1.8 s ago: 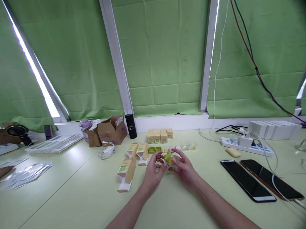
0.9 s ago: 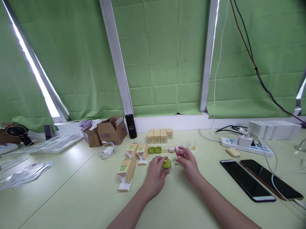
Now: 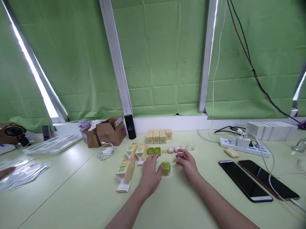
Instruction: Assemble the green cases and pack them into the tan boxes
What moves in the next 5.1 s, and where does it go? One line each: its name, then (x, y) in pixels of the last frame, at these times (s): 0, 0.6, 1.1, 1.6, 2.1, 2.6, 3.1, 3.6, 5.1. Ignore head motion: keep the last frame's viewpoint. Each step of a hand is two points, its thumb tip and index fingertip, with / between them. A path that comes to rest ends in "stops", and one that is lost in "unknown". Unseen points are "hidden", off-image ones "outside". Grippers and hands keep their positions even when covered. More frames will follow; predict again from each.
tan box with green label: (125, 172) (126, 176) (134, 163) (161, 150) (176, 148) (169, 154) (163, 158) (168, 164) (164, 154)
left hand: (160, 165)/(161, 156) (133, 163)/(130, 150) (129, 170)/(131, 158) (159, 162)/(161, 149) (160, 157)/(159, 147) (163, 161)/(159, 149) (163, 166)/(158, 153) (160, 168)/(164, 169) (159, 161)/(156, 149)
right hand: (178, 158)/(178, 152) (177, 156)/(178, 152) (179, 154)/(180, 150) (163, 163)/(164, 155) (179, 152)/(177, 148) (173, 155)/(170, 150) (181, 153)/(175, 148) (181, 152)/(177, 149) (172, 163)/(167, 152)

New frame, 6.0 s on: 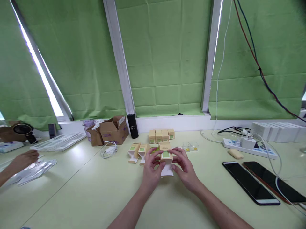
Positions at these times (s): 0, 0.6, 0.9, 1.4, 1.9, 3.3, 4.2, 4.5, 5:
left hand: (165, 161)/(163, 153) (165, 162)/(163, 154) (166, 162)/(163, 154) (168, 169)/(164, 150) (168, 166)/(163, 150) (164, 161)/(161, 153) stops

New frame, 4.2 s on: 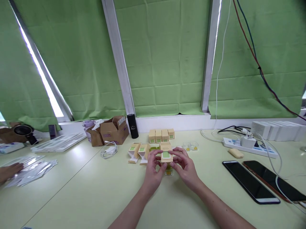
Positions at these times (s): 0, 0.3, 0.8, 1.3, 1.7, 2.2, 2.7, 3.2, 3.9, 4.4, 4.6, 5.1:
green and clear case: (168, 170) (168, 170) (168, 170) (168, 170) (168, 170) (168, 170) (168, 167) (176, 161) (176, 162) (176, 162) (177, 162) (177, 150)
tan box with green label: (166, 155) (166, 155) (166, 155) (165, 151) (163, 150) (157, 152) (156, 155) (166, 165) (166, 166) (166, 167) (166, 167) (168, 170)
left hand: (166, 162)/(162, 153) (166, 161)/(162, 153) (165, 161)/(162, 154) (165, 162)/(161, 152) (163, 161)/(157, 149) (161, 157)/(157, 153) (158, 158)/(152, 152) (165, 171)/(161, 155) (162, 160)/(165, 159) (159, 163)/(161, 153) (158, 165)/(160, 153) (159, 168)/(162, 155)
right hand: (171, 162)/(169, 153) (171, 161)/(169, 153) (171, 161)/(168, 154) (170, 163)/(167, 153) (168, 171)/(162, 158) (167, 174)/(163, 178) (171, 172)/(167, 160) (178, 166)/(174, 157) (178, 165)/(174, 158) (178, 165)/(174, 159) (179, 164)/(175, 158) (180, 154)/(180, 145)

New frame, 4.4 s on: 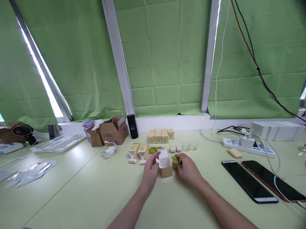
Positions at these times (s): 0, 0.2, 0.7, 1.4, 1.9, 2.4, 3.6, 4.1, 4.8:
green and clear case: (175, 162) (176, 162) (177, 150) (171, 156) (168, 164) (167, 166) (167, 169) stops
tan box with green label: (165, 167) (166, 167) (168, 169) (169, 172) stops
right hand: (178, 165)/(174, 159) (178, 164)/(174, 158) (179, 154)/(179, 146) (174, 160)/(171, 151) (173, 169)/(170, 163) (171, 163)/(169, 165) (169, 163)/(168, 168) (177, 159)/(173, 158) (175, 160)/(173, 155)

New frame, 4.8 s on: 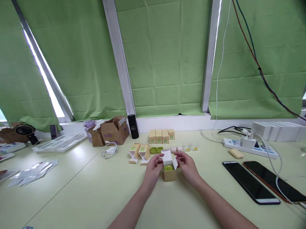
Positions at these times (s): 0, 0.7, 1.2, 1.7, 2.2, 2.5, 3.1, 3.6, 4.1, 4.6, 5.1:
left hand: (164, 164)/(164, 156) (167, 165)/(164, 156) (166, 166)/(164, 157) (166, 165)/(164, 157) (166, 165)/(161, 157) (166, 165)/(162, 159) (166, 165)/(163, 164) (161, 163)/(163, 162) (164, 168)/(165, 170) (164, 171)/(164, 175) (164, 170)/(165, 174)
right hand: (176, 160)/(173, 155) (178, 163)/(174, 154) (172, 162)/(172, 155) (171, 163)/(172, 156) (171, 164)/(171, 156) (171, 164)/(171, 156) (175, 162)/(172, 156) (176, 166)/(175, 167) (176, 169)/(175, 171) (177, 172)/(177, 175) (176, 173)/(176, 174)

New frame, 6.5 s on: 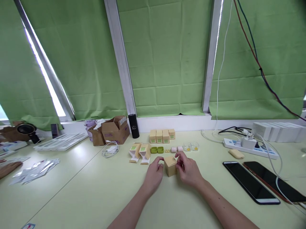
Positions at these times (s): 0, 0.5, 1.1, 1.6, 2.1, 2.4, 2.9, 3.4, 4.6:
tan box with green label: (171, 166) (170, 165) (170, 165) (170, 162) (176, 137) (174, 139) (173, 139) (172, 137) (172, 137)
left hand: (162, 165)/(165, 161) (159, 163)/(163, 165) (158, 167)/(163, 168) (156, 163)/(160, 162) (156, 164)/(161, 163) (156, 164)/(161, 163) (157, 164)/(161, 163) (157, 164)/(162, 163) (159, 162)/(161, 157)
right hand: (179, 167)/(176, 160) (182, 159)/(180, 155) (183, 165)/(179, 157) (173, 168)/(172, 155) (179, 139)/(178, 130) (178, 141)/(175, 135) (178, 145)/(176, 144) (178, 146)/(174, 143) (175, 171)/(171, 167)

